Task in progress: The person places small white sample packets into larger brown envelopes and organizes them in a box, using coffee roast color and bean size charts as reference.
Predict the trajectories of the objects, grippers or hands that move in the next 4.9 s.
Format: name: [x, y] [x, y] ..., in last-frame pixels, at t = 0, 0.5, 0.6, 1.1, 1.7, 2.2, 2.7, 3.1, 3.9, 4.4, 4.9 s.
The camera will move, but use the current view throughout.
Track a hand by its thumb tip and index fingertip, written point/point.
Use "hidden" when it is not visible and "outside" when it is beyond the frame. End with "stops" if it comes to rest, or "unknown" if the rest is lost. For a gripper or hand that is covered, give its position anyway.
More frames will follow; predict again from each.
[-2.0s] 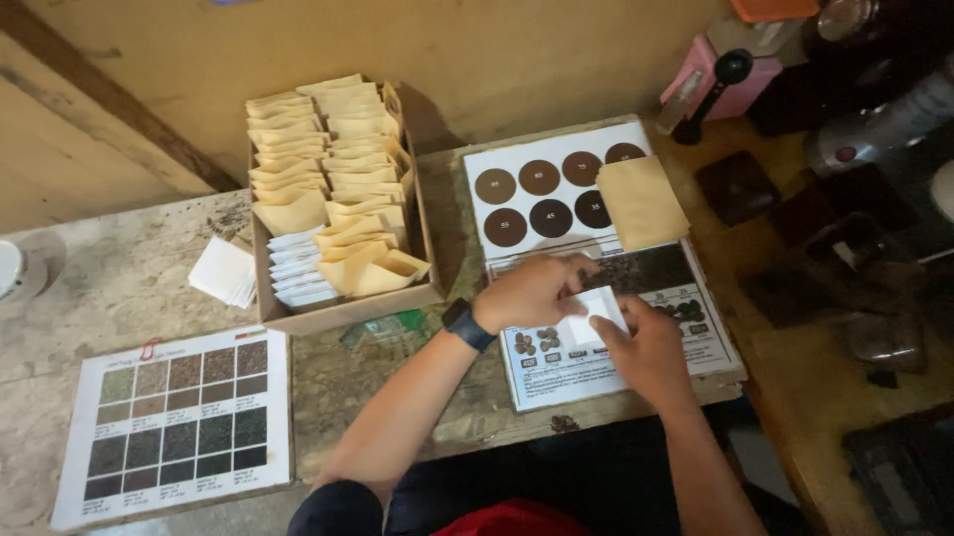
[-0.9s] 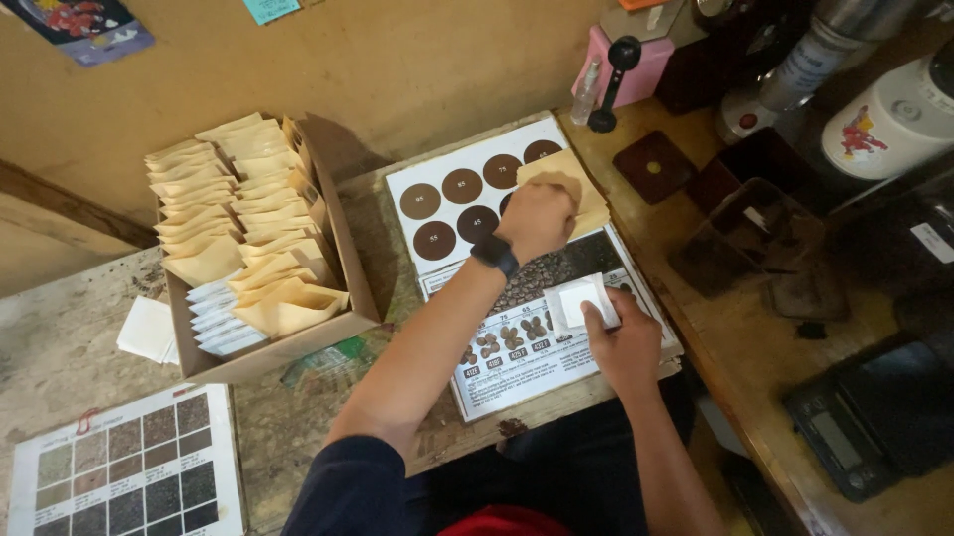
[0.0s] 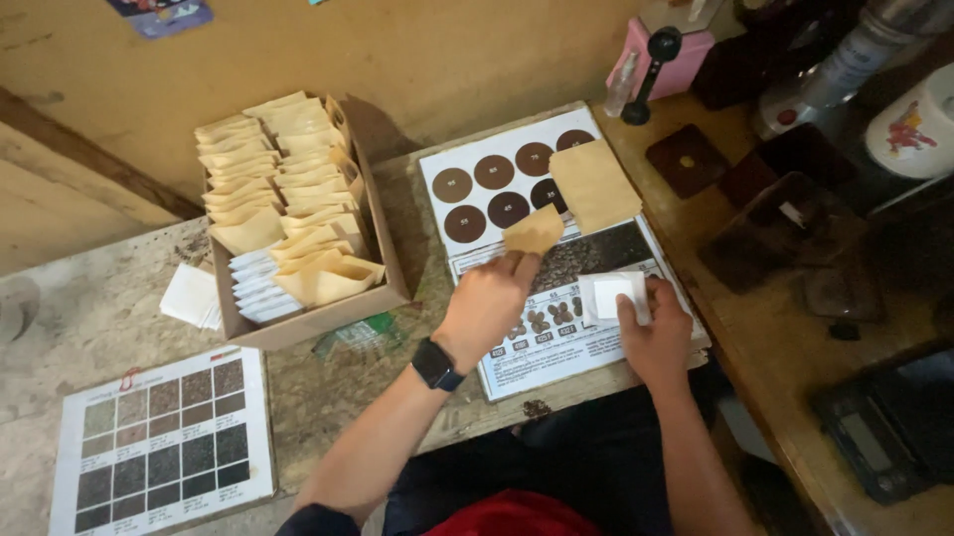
white sample packet: [613, 298] [587, 307] [585, 307] [588, 304] [591, 303] [579, 312] [533, 322] [526, 328] [611, 290] [603, 297] [603, 300]
brown paper envelope: [534, 232] [522, 242] [523, 245] [539, 254] [531, 250] [531, 269] [490, 277] [489, 278] [548, 244] [534, 271] [536, 267]
left hand: [519, 273]/[530, 267] [539, 288]/[538, 286] [541, 291]/[538, 292] [544, 297]/[551, 294] [551, 298]/[553, 298] [535, 263]/[531, 267] [515, 274]/[532, 255] [517, 283]/[529, 257] [557, 295]/[539, 301] [563, 318]/[552, 301] [564, 318]/[558, 310]
right hand: [623, 297]/[636, 285] [600, 310]/[614, 267] [600, 312]/[600, 275] [593, 309]/[583, 289] [565, 298]/[587, 293] [581, 301]/[582, 293] [542, 318]/[530, 311] [536, 317]/[521, 315] [579, 280]/[604, 283] [579, 289]/[601, 284] [576, 294]/[602, 292]

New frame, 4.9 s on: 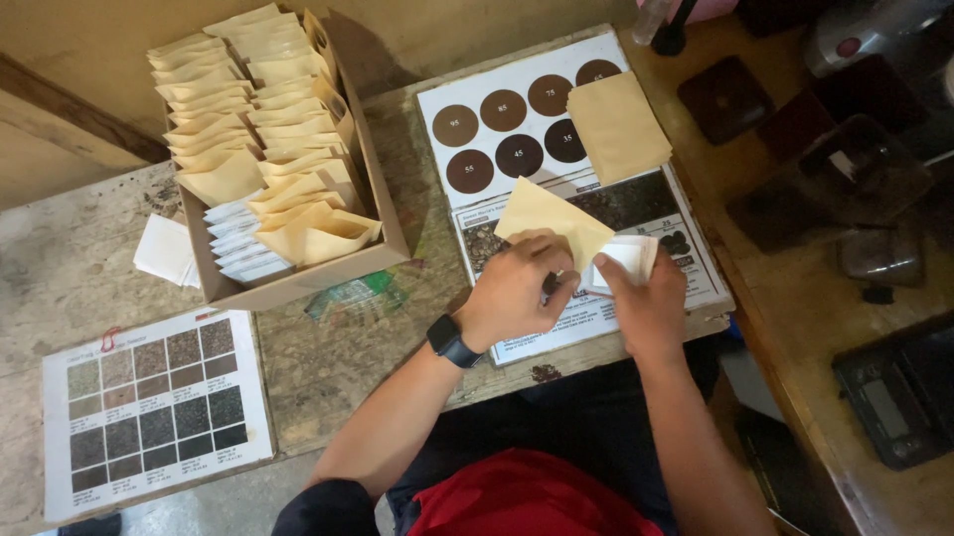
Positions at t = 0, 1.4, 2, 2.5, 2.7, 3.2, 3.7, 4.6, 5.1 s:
white sample packet: [623, 262] [600, 268] [595, 284] [597, 286] [596, 288] [594, 285] [599, 287] [610, 281] [625, 277]
brown paper envelope: [553, 226] [538, 218] [532, 243] [534, 247] [536, 245] [536, 241] [536, 251] [538, 247] [552, 234]
left hand: [580, 283]/[574, 273] [561, 264]/[558, 266] [562, 292]/[547, 301] [560, 292]/[551, 305] [558, 294]/[551, 306] [558, 292]/[549, 304] [562, 294]/[548, 310] [575, 293]/[558, 303] [588, 279]/[572, 296]
right hand: [594, 256]/[621, 253] [578, 289]/[616, 218] [576, 307]/[571, 260] [581, 309]/[577, 265] [579, 307]/[576, 266] [580, 301]/[574, 262] [582, 308]/[579, 265] [597, 287]/[659, 227] [605, 274]/[627, 278]

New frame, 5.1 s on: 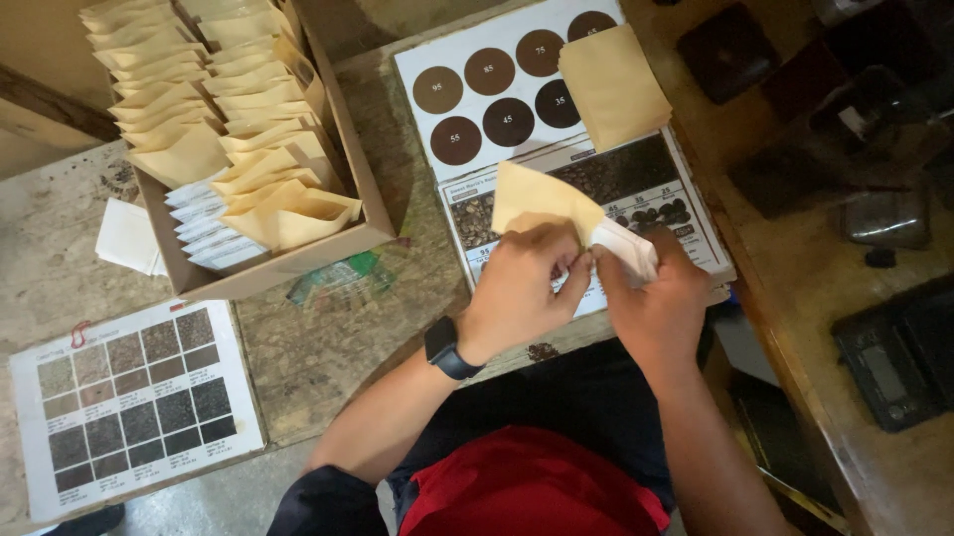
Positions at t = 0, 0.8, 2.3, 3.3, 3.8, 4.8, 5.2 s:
white sample packet: [623, 250] [538, 285] [542, 297] [598, 237] [584, 245] stops
brown paper envelope: [544, 207] [508, 227] [499, 227] [539, 214] [529, 216] stops
left hand: [584, 255]/[567, 273] [511, 231]/[552, 188] [509, 239]/[548, 196] [582, 257]/[563, 273] [571, 260]/[555, 284] [565, 251]/[556, 259] [563, 260]/[564, 270]
right hand: [602, 247]/[625, 251] [554, 268]/[542, 265] [550, 271]/[541, 269] [598, 249]/[625, 285] [581, 252]/[589, 260] [581, 258]/[589, 279] [580, 259]/[588, 273]

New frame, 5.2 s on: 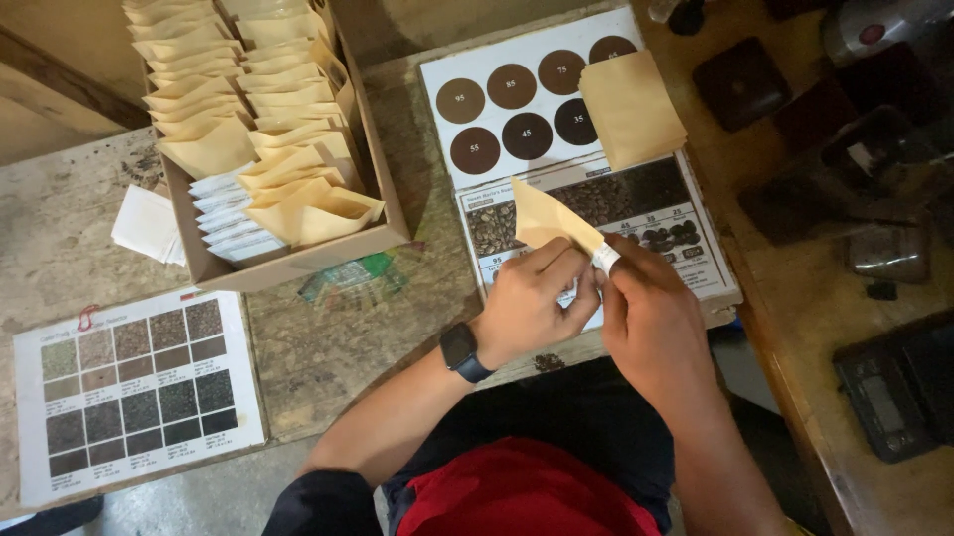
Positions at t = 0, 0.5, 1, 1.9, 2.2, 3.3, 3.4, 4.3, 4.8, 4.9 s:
brown paper envelope: [555, 220] [569, 253] [572, 259] [449, 224] [251, 122] [225, 157] stops
white sample packet: hidden hidden hidden hidden hidden hidden hidden [198, 188] [155, 161] [199, 166]
left hand: [585, 271]/[585, 281] [599, 304]/[590, 306] [607, 312]/[595, 321] [332, 260]/[357, 263] [200, 209]/[207, 176] [200, 196]/[211, 197] [208, 190]/[209, 190] [198, 192]/[177, 190] [149, 193]/[99, 149] [181, 202]/[142, 163]
right hand: [601, 271]/[607, 286] [593, 272]/[600, 278] [605, 274]/[615, 292] [500, 224]/[497, 216] [308, 111]/[312, 94] [256, 147]/[249, 155] [259, 146]/[250, 154] [165, 162]/[129, 143] [182, 163]/[174, 144] [241, 175]/[228, 139]

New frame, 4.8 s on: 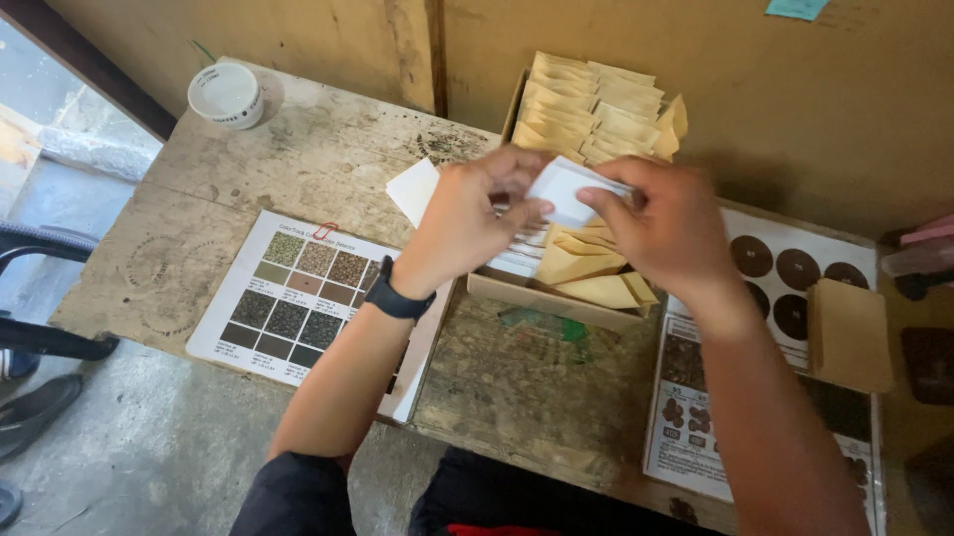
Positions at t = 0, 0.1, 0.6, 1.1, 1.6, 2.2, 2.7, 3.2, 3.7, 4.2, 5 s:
white sample packet: [574, 194] [606, 216] [783, 415] [821, 459] [819, 461] [824, 462] [813, 461] [806, 463] [809, 462] [848, 477] [856, 490]
brown paper envelope: [851, 335] [851, 335] [851, 335] [851, 335] [858, 337] [860, 332] [935, 326] [846, 352] [793, 362] [799, 363] [833, 408]
left hand: [555, 213]/[557, 169] [581, 234]/[582, 196] [772, 388]/[780, 363] [864, 368]/[861, 359] [847, 360]/[849, 357] [855, 361]/[856, 355] [889, 353]/[914, 347] [814, 379]/[819, 378] [771, 398]/[767, 395] [768, 406]/[769, 405] [811, 443]/[818, 455]
right hand: [584, 203]/[585, 187] [622, 237]/[628, 207] [800, 441]/[811, 418] [838, 466]/[852, 467] [835, 470]/[849, 467] [839, 471]/[852, 468] [825, 471]/[840, 470] [837, 474]/[842, 473] [844, 486]/[844, 475] [833, 493]/[839, 486] [837, 499]/[846, 500]

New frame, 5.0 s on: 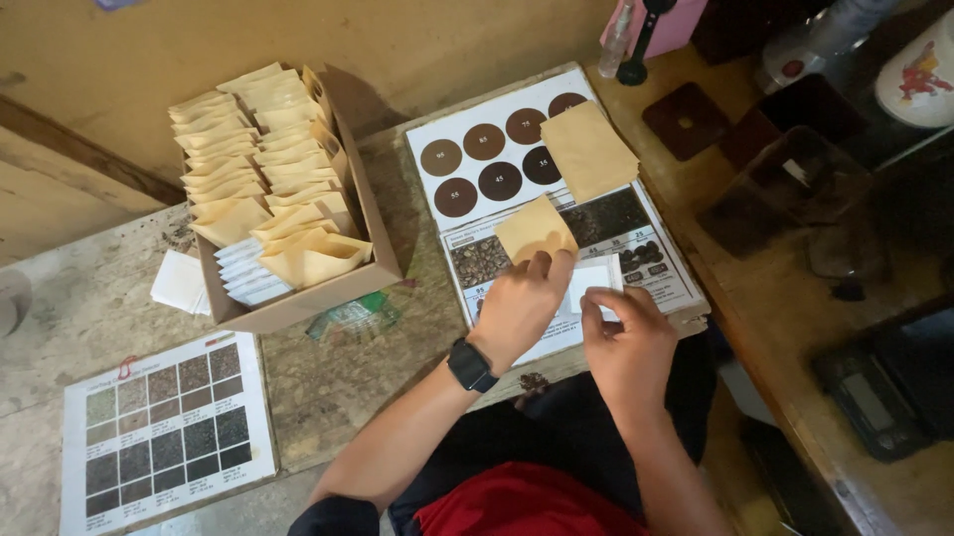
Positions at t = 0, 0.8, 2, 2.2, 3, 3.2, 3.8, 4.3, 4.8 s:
white sample packet: [593, 283] [612, 285] [516, 290] [520, 290] [604, 250] [599, 250] [585, 261] [576, 265] [580, 272]
brown paper envelope: [537, 234] [548, 229] [497, 241] [497, 240] [536, 208] [529, 217] [522, 216] [509, 233] [508, 248]
left hand: [547, 271]/[555, 276] [578, 278]/[581, 274] [501, 220]/[525, 208] [504, 226]/[530, 217] [561, 263]/[543, 275] [566, 267]/[541, 267] [548, 265]/[538, 267] [543, 273]/[529, 285] [545, 285]/[530, 302]
right hand: [589, 299]/[587, 297] [586, 283]/[595, 279] [529, 283]/[515, 276] [528, 281]/[515, 275] [573, 247]/[598, 254] [571, 252]/[594, 260] [561, 269]/[587, 264] [555, 284]/[587, 237] [561, 296]/[567, 248]

